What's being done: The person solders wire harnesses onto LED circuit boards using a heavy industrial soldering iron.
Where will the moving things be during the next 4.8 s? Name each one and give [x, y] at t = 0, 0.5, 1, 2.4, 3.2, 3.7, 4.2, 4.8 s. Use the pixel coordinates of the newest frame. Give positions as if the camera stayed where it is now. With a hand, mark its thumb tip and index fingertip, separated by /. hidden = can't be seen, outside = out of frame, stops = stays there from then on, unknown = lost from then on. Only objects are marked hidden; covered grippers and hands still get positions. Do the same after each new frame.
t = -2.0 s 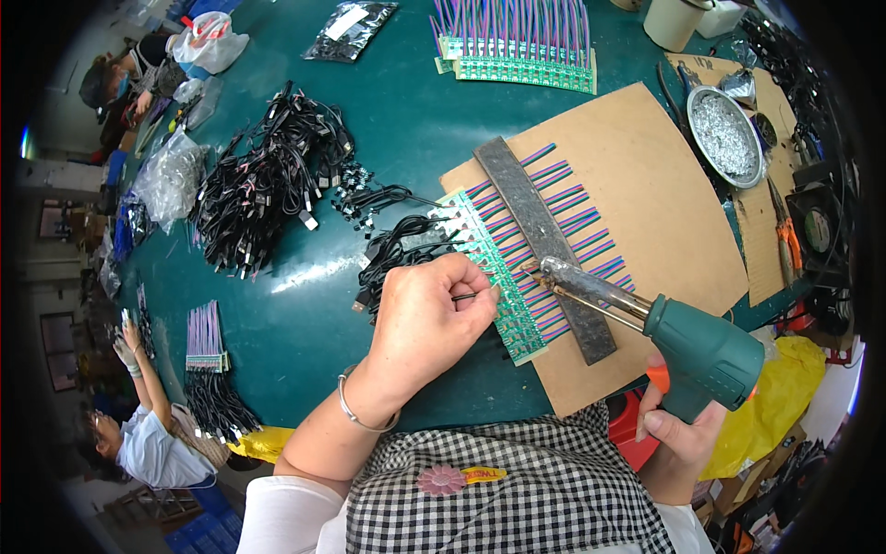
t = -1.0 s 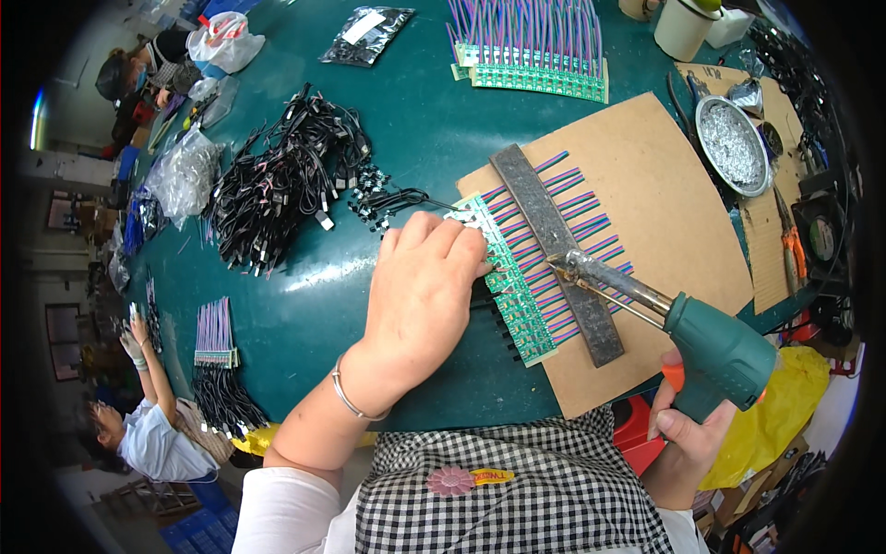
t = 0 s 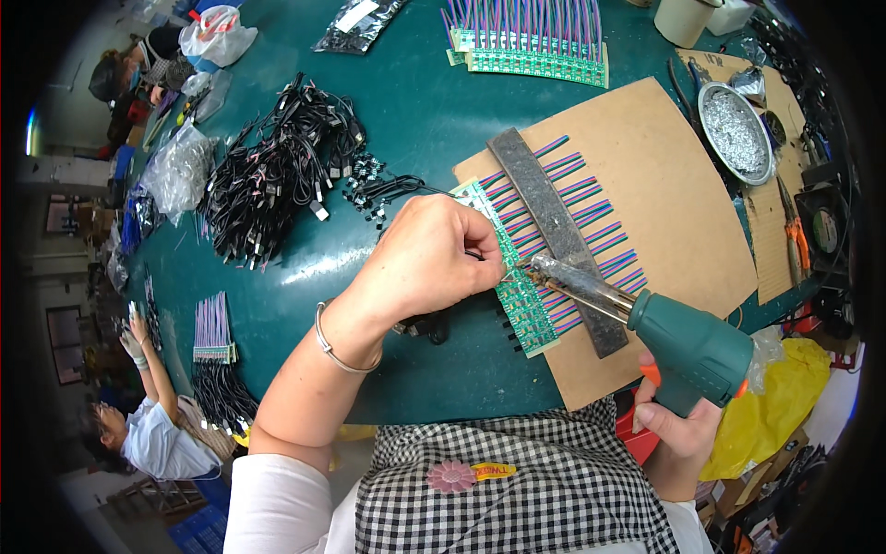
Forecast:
green soldering gun with orange trigger: [674, 339] [697, 324] [833, 276] [747, 259] [671, 265] [657, 260] [649, 277] [728, 275]
short black wire lead: hidden hidden hidden [288, 266] [501, 381] [498, 374] [499, 372] [473, 311]
left hand: [489, 267]/[484, 264] [488, 264]/[480, 263] [485, 271]/[479, 270] [297, 233]/[299, 230] [546, 381]/[542, 372] [537, 368]/[539, 363] [536, 364]/[536, 362] [504, 305]/[499, 312]
right hand: [640, 412]/[667, 344] [656, 401]/[683, 328] [786, 315]/[791, 259] [696, 348]/[721, 278] [579, 362]/[618, 286] [578, 356]/[590, 330] [572, 372]/[587, 348] [641, 374]/[677, 294]

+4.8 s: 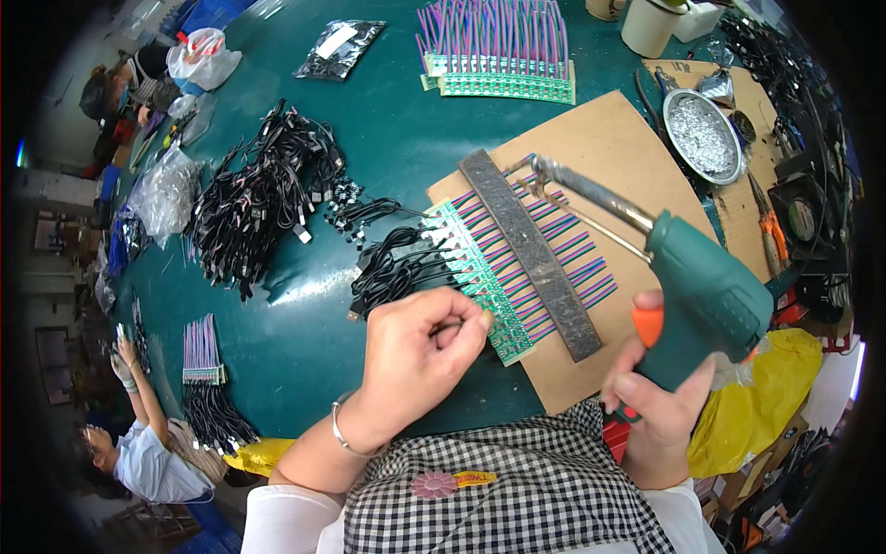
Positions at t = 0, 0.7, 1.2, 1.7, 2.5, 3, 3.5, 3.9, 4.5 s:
green soldering gun with orange trigger: [695, 273] [664, 357] [678, 346] [680, 359] [667, 364] [685, 342] [802, 243] [778, 220] [750, 248]
short black wire lead: [450, 324] [460, 311] [459, 309] [457, 312] [465, 316] [457, 320] [448, 324] [449, 356] [449, 356]
right hand: [616, 374]/[647, 295] [626, 426]/[639, 375] [633, 419]/[653, 357] [640, 425]/[666, 357] [629, 432]/[650, 372] [648, 409]/[664, 348] [757, 289]/[760, 239] [737, 266]/[751, 235] [695, 332]/[714, 266]

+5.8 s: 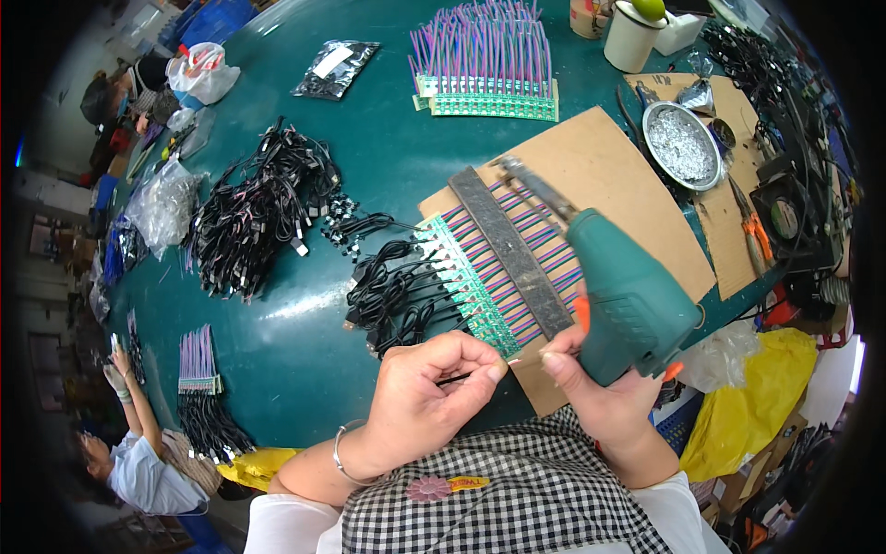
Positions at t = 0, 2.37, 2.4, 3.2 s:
green soldering gun with orange trigger: [616, 277] [649, 365] [649, 365] [670, 359]
short black wire lead: [454, 378] [459, 316] stops
left hand: [495, 371]/[495, 371] [462, 317]/[457, 316] stops
right hand: [549, 369]/[578, 304] [620, 430]/[640, 371] [619, 431]/[637, 374] [635, 425]/[659, 355]

